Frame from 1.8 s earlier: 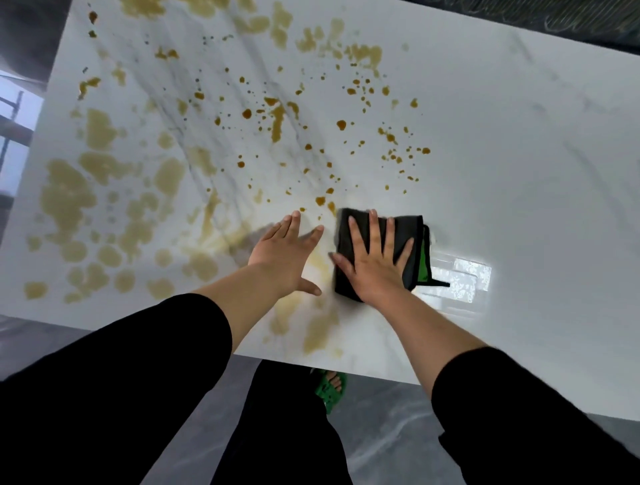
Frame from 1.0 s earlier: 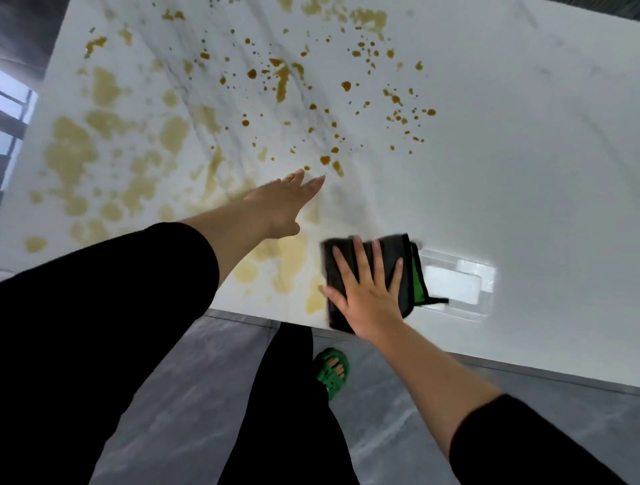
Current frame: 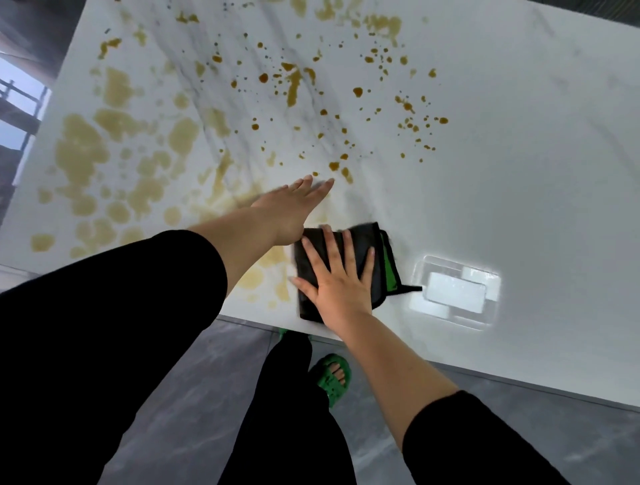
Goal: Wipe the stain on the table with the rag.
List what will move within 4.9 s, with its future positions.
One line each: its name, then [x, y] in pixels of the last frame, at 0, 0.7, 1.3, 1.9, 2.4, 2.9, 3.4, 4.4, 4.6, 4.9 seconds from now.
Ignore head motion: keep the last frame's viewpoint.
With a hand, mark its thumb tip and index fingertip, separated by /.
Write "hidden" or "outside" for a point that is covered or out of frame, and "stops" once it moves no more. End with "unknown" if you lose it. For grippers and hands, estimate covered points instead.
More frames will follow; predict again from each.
dark gray and green rag: [343, 270] [396, 300] [401, 297] [399, 300] [402, 268] [406, 265] [407, 274] [415, 250] [391, 272] [367, 166]
left hand: [288, 215]/[330, 172] [290, 217]/[330, 176] [295, 219]/[331, 177] [295, 220]/[332, 179] [331, 229]/[339, 185] [336, 259]/[340, 187] [337, 260]/[340, 188] [343, 258]/[341, 187] [349, 252]/[337, 179] [348, 214]/[325, 160]
right hand: [294, 276]/[308, 236] [413, 283]/[422, 267] [384, 324]/[382, 317] [378, 306]/[374, 304] [414, 171]/[412, 170] [395, 259]/[397, 240] [409, 258]/[409, 255] [374, 252]/[384, 218] [349, 284]/[355, 250] [327, 171]/[334, 140]

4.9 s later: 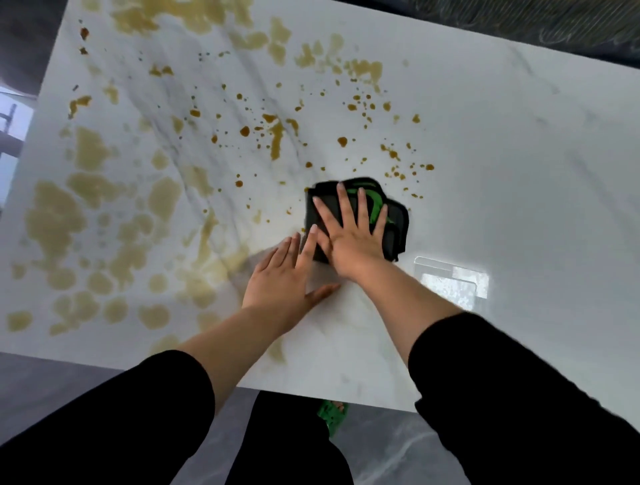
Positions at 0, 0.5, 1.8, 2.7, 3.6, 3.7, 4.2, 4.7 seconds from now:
dark gray and green rag: [355, 220] [375, 282] [429, 179] [419, 163] [394, 153] [378, 134] [410, 138] [434, 152]
left hand: [338, 281]/[312, 225] [333, 278]/[299, 223] [359, 279]/[360, 193] [359, 285]/[360, 195] [372, 284]/[357, 191] stops
right hand: [315, 227]/[321, 194] [335, 292]/[341, 258] [387, 187]/[400, 154] [378, 182]/[380, 148] [361, 179]/[352, 146] [344, 158]/[335, 127] [374, 159]/[369, 128] [397, 172]/[394, 143]

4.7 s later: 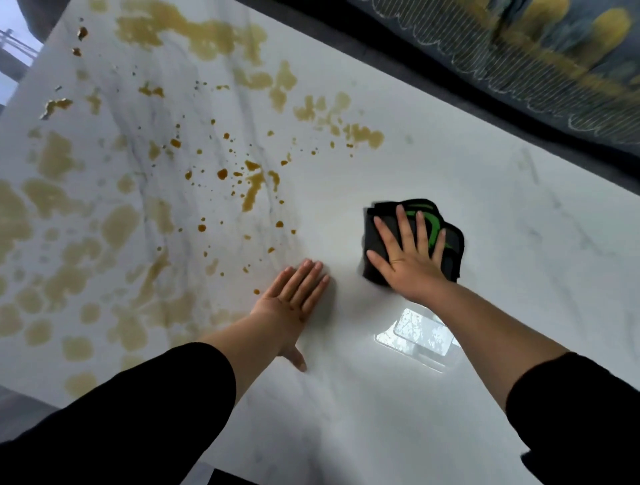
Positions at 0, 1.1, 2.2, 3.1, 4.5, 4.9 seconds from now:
dark gray and green rag: [412, 243] [420, 176] [385, 142] [322, 101] [355, 242] [345, 249]
left hand: [311, 363]/[321, 270] [360, 276]/[345, 181] [358, 272]/[345, 184] [359, 275]/[345, 185] [289, 249]/[266, 209] [225, 264]/[178, 194]
right hand: [370, 254]/[376, 220] [377, 176]/[390, 147] [341, 152]/[353, 118] [272, 112]/[282, 76] [306, 248]/[323, 212] [294, 255]/[310, 218]

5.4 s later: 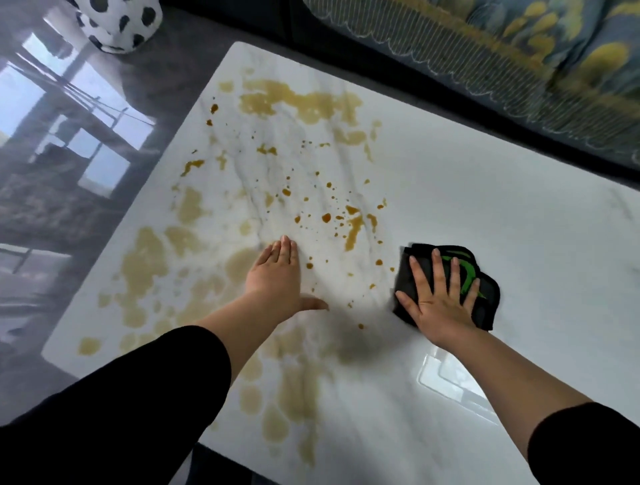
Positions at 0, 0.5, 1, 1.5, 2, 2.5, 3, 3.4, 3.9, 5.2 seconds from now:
dark gray and green rag: [447, 287] [372, 399] [365, 417] [335, 479] [316, 467] [319, 412] [316, 391] [292, 428] [303, 373] [333, 372]
left hand: [329, 302]/[291, 235] [291, 339]/[283, 268] [233, 406]/[237, 309] [239, 415]/[239, 311] [236, 415]/[237, 313] [236, 413]/[237, 312] [241, 410]/[236, 311] [238, 409]/[235, 311] [237, 407]/[234, 309] [275, 349]/[265, 271]
right hand: [401, 290]/[414, 256] [326, 384]/[360, 356] [318, 399]/[348, 365] [283, 459]/[327, 422] [267, 446]/[311, 411] [273, 386]/[318, 362] [269, 368]/[317, 342] [243, 413]/[287, 379] [255, 362]/[294, 328] [285, 360]/[324, 327]

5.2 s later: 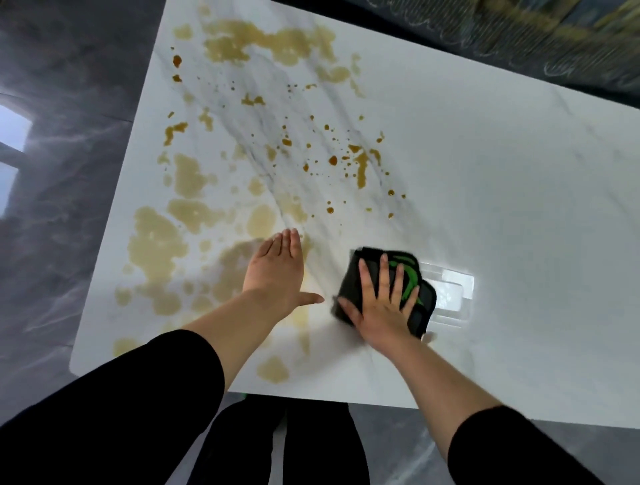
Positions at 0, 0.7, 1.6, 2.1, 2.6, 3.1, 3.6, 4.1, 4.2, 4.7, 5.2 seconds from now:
dark gray and green rag: [385, 293] [402, 262] [397, 237] [383, 218] [346, 183] [384, 183] [402, 208] [378, 160] [390, 189] [389, 207] [402, 202]
left hand: [326, 291]/[293, 223] [343, 291]/[325, 231] [341, 292]/[330, 235] [341, 293]/[332, 237] [340, 293]/[331, 237] [350, 262]/[326, 220] [346, 258]/[325, 221] [346, 261]/[327, 221] [345, 261]/[326, 221] stops
right hand: [340, 296]/[362, 260] [358, 276]/[370, 237] [356, 251]/[365, 214] [339, 231]/[354, 193] [298, 194]/[318, 157] [340, 199]/[356, 161] [363, 228]/[372, 190] [337, 179]/[343, 144] [350, 208]/[354, 172] [386, 188]/[387, 170] [409, 229]/[397, 222]

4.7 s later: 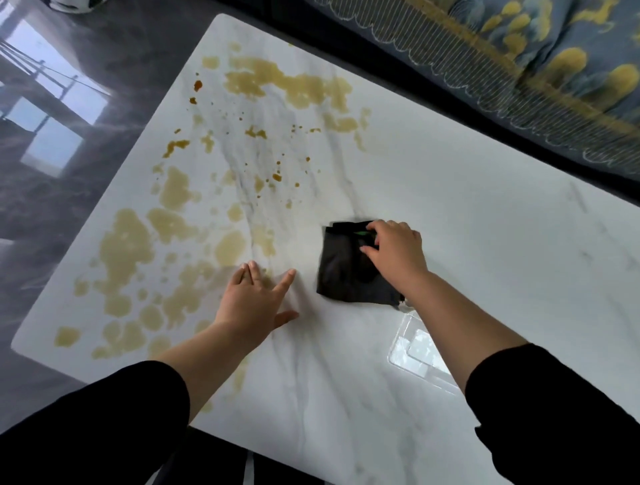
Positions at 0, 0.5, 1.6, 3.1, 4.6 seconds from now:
dark gray and green rag: [363, 262] [366, 263] [386, 219] [324, 194] [303, 193]
left hand: [299, 310]/[292, 263] [295, 309]/[292, 266] [294, 307]/[292, 265] [243, 206]/[225, 144] [240, 205]/[225, 141]
right hand: [363, 243]/[370, 225] [367, 293]/[357, 283] [383, 210]/[376, 201] [289, 189]/[304, 162] [270, 199]/[283, 171]

